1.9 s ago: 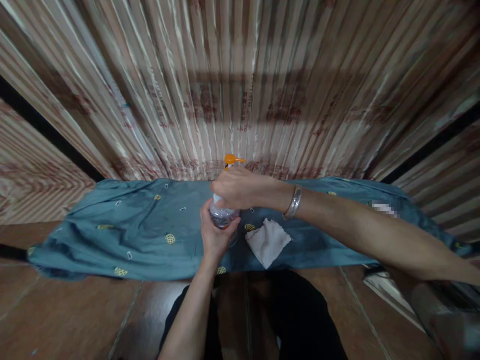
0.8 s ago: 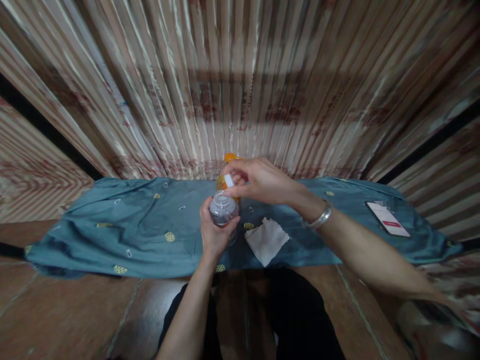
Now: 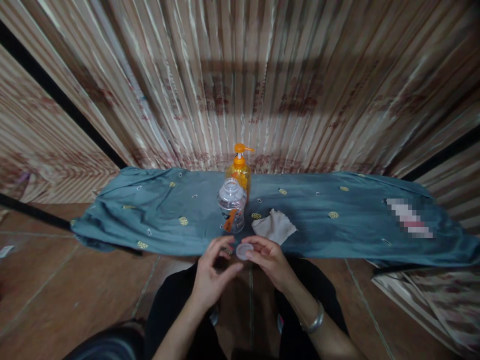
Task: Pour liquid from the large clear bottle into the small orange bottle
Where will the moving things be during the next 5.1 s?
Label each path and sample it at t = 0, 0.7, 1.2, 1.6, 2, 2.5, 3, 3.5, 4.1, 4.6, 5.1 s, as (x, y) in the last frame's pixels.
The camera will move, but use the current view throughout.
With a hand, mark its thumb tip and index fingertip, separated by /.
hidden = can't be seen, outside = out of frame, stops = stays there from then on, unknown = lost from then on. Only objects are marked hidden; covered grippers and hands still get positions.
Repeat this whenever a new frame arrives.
white bottle cap: (245, 251) (211, 243) (213, 229) (215, 221) stops
orange pump dispenser with tube: (240, 155) (240, 155) (240, 155) (237, 154) (237, 154) (239, 155) (239, 155) (240, 154) (241, 155) (245, 143) (358, 78)
left hand: (240, 259)/(234, 239) (216, 246)/(212, 236) unknown
right hand: (242, 253)/(242, 243) (239, 258)/(240, 241) (249, 179)/(248, 173) (230, 166)/(236, 161) (232, 168)/(234, 166) (233, 169)/(234, 161) (233, 166)/(239, 159) (232, 167)/(238, 163) (234, 166)/(236, 163) (234, 156)/(240, 153) (327, 97)/(327, 81)

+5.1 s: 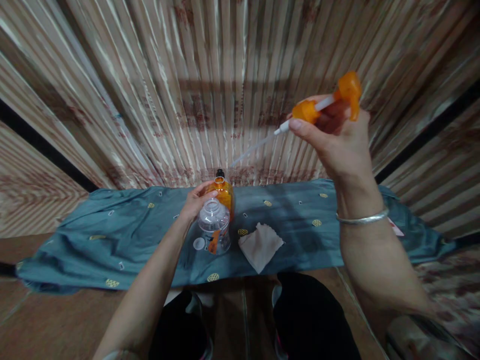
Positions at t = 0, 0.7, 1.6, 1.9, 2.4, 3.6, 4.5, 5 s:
small orange bottle: (221, 197) (225, 197) (222, 199) (222, 198) (222, 198) (222, 198) (272, 210) (274, 208)
orange pump dispenser with tube: (313, 108) (290, 202) stops
white tissue: (260, 246) (260, 246) (260, 246) (260, 246) (256, 251) (275, 233) stops
left hand: (219, 189)/(215, 183) (219, 192)/(212, 183) (217, 193)/(211, 183) (211, 188)/(207, 185) (187, 238)/(176, 228) (227, 244)/(204, 227) (228, 240)/(210, 232) (228, 242)/(210, 234)
right hand: (291, 123)/(290, 107) (290, 201)/(286, 203) (275, 211)/(265, 198) (248, 216)/(245, 199) (260, 237)/(257, 234) (221, 216)/(230, 192) (264, 223)/(274, 206) (267, 225)/(279, 200)

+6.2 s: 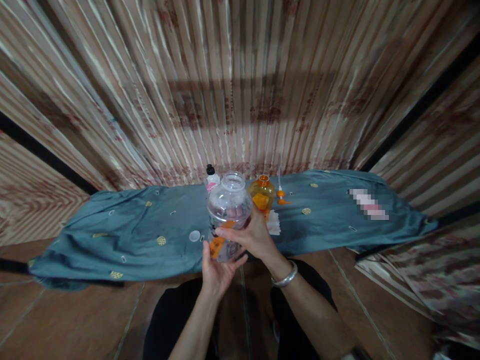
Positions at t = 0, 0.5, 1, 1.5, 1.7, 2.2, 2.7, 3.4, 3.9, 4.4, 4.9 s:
large clear plastic bottle: (229, 216) (230, 210) (225, 205) (225, 209) (225, 209) (222, 210) (221, 210) (217, 211) stops
left hand: (208, 234)/(222, 231) (209, 224)/(220, 221) (205, 222)/(211, 219) (205, 222)/(209, 220) (204, 223)/(209, 221) (203, 223)/(207, 220) (200, 223)/(203, 220) (195, 224)/(197, 221) stops
right hand: (213, 232)/(228, 205) (272, 201)/(293, 176) (255, 206)/(262, 187) (258, 205)/(268, 187) (257, 206)/(266, 188) (259, 206)/(266, 186) (259, 206)/(266, 187) stops

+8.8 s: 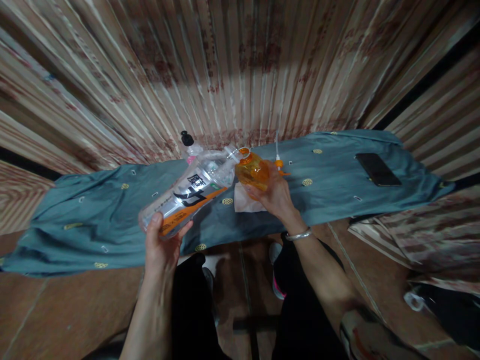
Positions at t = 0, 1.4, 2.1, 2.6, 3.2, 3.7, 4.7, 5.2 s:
large clear plastic bottle: (191, 191) (192, 195) (194, 192) (189, 174) (191, 187) (197, 191) (191, 189) (190, 186)
small orange bottle: (253, 171) (254, 177) (251, 176) (249, 157) (247, 172) stops
left hand: (163, 208)/(170, 201) (166, 211)/(170, 202) (167, 207)/(168, 203) (162, 190)/(164, 184) (164, 202)/(169, 198) (170, 205)/(174, 202) (167, 200)/(168, 194) (169, 199)/(166, 192)
right hand: (246, 186)/(257, 162) (245, 185)/(257, 165) (243, 184)/(254, 164) (242, 168)/(253, 143) (238, 182)/(253, 161) stops

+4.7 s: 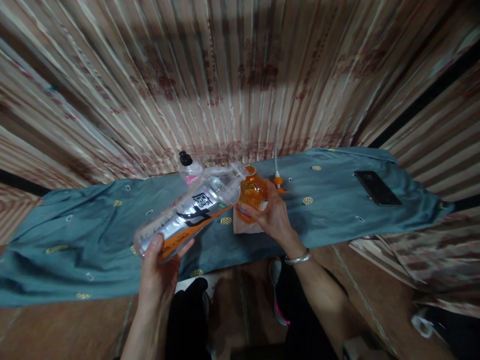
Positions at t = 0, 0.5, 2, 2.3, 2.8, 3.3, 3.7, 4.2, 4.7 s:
large clear plastic bottle: (191, 213) (190, 210) (207, 207) (207, 205) (207, 205) (195, 207) (199, 207) (200, 206) (195, 206)
left hand: (165, 229)/(166, 219) (167, 228)/(164, 217) (186, 229)/(184, 220) (184, 228)/(183, 219) (182, 225)/(183, 218) (172, 226)/(172, 218) (175, 225)/(177, 219) (176, 224)/(178, 217) (170, 224)/(171, 215)
right hand: (242, 205)/(255, 181) (241, 204)/(255, 180) (243, 203)/(259, 177) (245, 203)/(258, 179) (244, 203)/(255, 175) (243, 199)/(251, 165) stops

